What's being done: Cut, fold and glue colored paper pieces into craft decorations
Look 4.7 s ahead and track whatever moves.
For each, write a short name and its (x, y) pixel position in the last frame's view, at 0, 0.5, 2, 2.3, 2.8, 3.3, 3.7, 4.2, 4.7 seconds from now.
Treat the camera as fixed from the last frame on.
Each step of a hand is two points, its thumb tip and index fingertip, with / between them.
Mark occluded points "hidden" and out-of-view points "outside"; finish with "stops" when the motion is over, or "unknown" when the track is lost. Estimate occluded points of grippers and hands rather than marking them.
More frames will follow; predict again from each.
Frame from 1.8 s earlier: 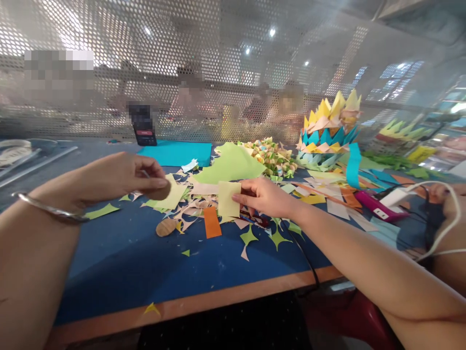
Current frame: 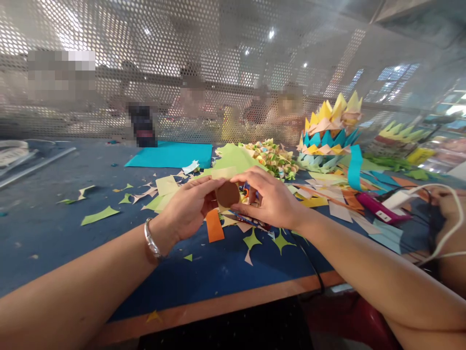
large brown cardboard circle: (227, 194) (228, 194) (230, 194) (230, 193) (232, 196) (215, 178) (218, 181) (218, 181) (228, 190)
pale yellow paper piece: (221, 178) (219, 180) (218, 178) (219, 179) (225, 181) (210, 164) (216, 164) (214, 165) (222, 174)
small dark red thread snips: (252, 223) (252, 223) (252, 223) (252, 223) (252, 223) (250, 220) (246, 216) (244, 197) (246, 191)
left hand: (227, 181)/(228, 185) (221, 186)/(219, 190) (219, 187)/(224, 185) (235, 191)/(230, 187) (240, 194)/(233, 185) (221, 175)/(218, 175) (228, 179)/(223, 176) (228, 179)/(224, 176) (234, 187)/(229, 187)
right hand: (231, 207)/(231, 185) (230, 203)/(235, 188) (230, 202)/(237, 187) (229, 203)/(237, 187) (236, 192)/(246, 195) (251, 214)/(254, 216) (251, 216)/(256, 217) (246, 203)/(248, 202) (244, 191)/(247, 190)

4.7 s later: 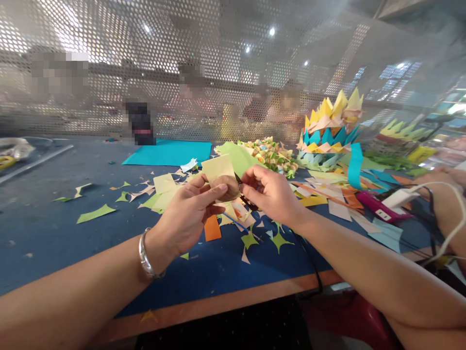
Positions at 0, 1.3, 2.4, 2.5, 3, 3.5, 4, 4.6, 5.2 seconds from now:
pale yellow paper piece: (219, 171) (220, 167) (230, 168) (230, 168) (231, 170) (233, 170) (232, 170) (233, 171) (237, 173)
right hand: (241, 189)/(245, 188) (238, 183)/(244, 196) (239, 182)/(253, 199) (240, 182)/(253, 199) (239, 183)/(254, 200) (241, 185)/(260, 199) (240, 184)/(254, 202) (239, 184)/(251, 203) (239, 181)/(246, 201)

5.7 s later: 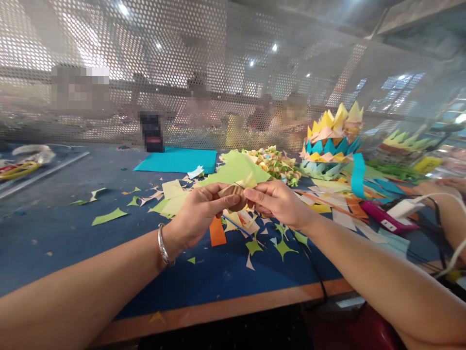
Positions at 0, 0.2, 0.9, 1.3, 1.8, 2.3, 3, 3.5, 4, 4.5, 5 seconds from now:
left hand: (242, 198)/(237, 205) (243, 197)/(236, 205) (241, 197)/(235, 206) (244, 196)/(240, 205) (245, 199)/(237, 209) (250, 206)/(237, 204) (243, 196)/(244, 191) (246, 197)/(244, 198) (246, 198)/(239, 202) (246, 199)/(243, 198) (247, 200)/(246, 197)
right hand: (244, 191)/(257, 209) (244, 191)/(256, 210) (245, 193)/(256, 210) (245, 193)/(256, 209) (245, 192)/(257, 207) (241, 201)/(248, 203) (244, 194)/(249, 199) (246, 195)/(252, 207) (247, 196)/(254, 208) (250, 192)/(259, 208) (248, 193)/(262, 209)

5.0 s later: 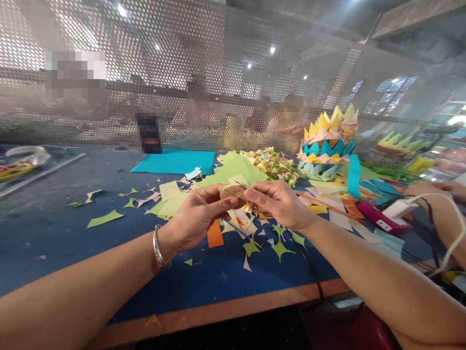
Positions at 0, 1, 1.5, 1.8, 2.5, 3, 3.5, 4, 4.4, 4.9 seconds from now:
small dark red thread snips: (245, 188) (246, 191) (246, 193) stops
left hand: (244, 201)/(243, 199) (239, 202)/(240, 202) (238, 204)/(243, 202) (238, 206)/(245, 207) (239, 210)/(244, 211) (238, 208)/(233, 206) (239, 207)/(240, 205) (241, 210)/(241, 209) (240, 209)/(241, 207) (237, 207)/(241, 207)
right hand: (244, 195)/(259, 210) (242, 201)/(257, 212) stops

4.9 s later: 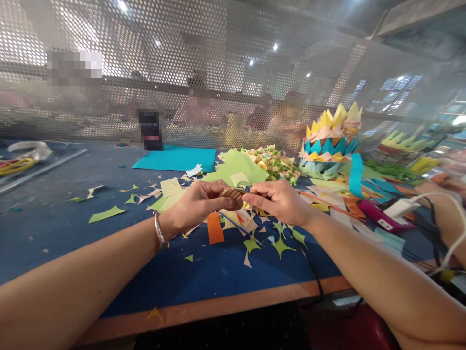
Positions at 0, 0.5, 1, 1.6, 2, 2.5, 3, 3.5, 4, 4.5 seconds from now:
large brown cardboard circle: (232, 199) (232, 200) (231, 201) (231, 207) (216, 193) (197, 234) stops
small dark red thread snips: (249, 192) (249, 192) (250, 189) (259, 180) (258, 186) (258, 188) (258, 189) (257, 190) (244, 204) (183, 218)
pale pink paper strip: hidden hidden hidden hidden hidden (217, 195) (217, 195) (217, 198) (199, 182) (186, 151)
left hand: (238, 203)/(242, 203) (238, 204)/(237, 207) (240, 208)/(225, 210) (236, 212)/(211, 225) (221, 201)/(204, 215) (205, 219)/(184, 226) (191, 183)/(193, 184) (207, 195)/(210, 194) (191, 180)/(191, 183) (185, 162)/(179, 160)
right hand: (242, 199)/(258, 209) (241, 203)/(259, 210) (244, 195)/(261, 205) (250, 187)/(267, 195) (247, 192)/(263, 197) (245, 195)/(262, 198) (245, 194)/(262, 197) (244, 195)/(261, 198) (227, 213)/(242, 210) (166, 234)/(176, 222)

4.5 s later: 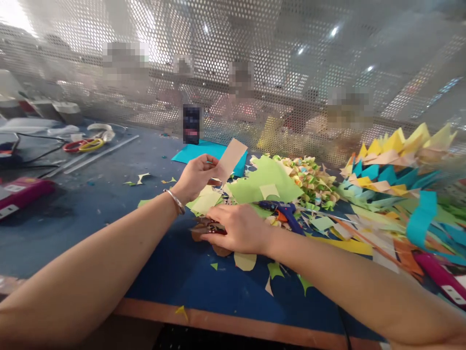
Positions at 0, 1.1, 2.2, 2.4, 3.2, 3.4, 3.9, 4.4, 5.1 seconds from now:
small dark red thread snips: (216, 227) (265, 189) (268, 192) (270, 189) (272, 187) (272, 187) (274, 185) (265, 192) (265, 194)
small brown cardboard circle: (199, 233) (240, 190) (248, 195) (252, 196) (256, 196) (256, 196) (252, 199) (248, 191) (249, 193)
pale pink paper strip: (229, 161) (241, 162) (248, 169) (249, 170) (248, 172) (248, 172) (250, 172) (241, 165) (244, 167)
left hand: (225, 170)/(219, 167) (247, 182)/(248, 181) (254, 189)/(256, 194) (254, 187)/(258, 192) (257, 190)/(260, 192) (260, 193)/(262, 190) (258, 195)/(258, 195) (251, 188)/(251, 188) (252, 189)/(253, 191)
right hand: (201, 241)/(209, 229) (251, 194)/(256, 189) (255, 197)/(260, 194) (257, 195)/(261, 194) (259, 193)/(263, 194) (259, 193)/(263, 193) (261, 191)/(265, 191) (255, 196)/(258, 206) (259, 195)/(262, 208)

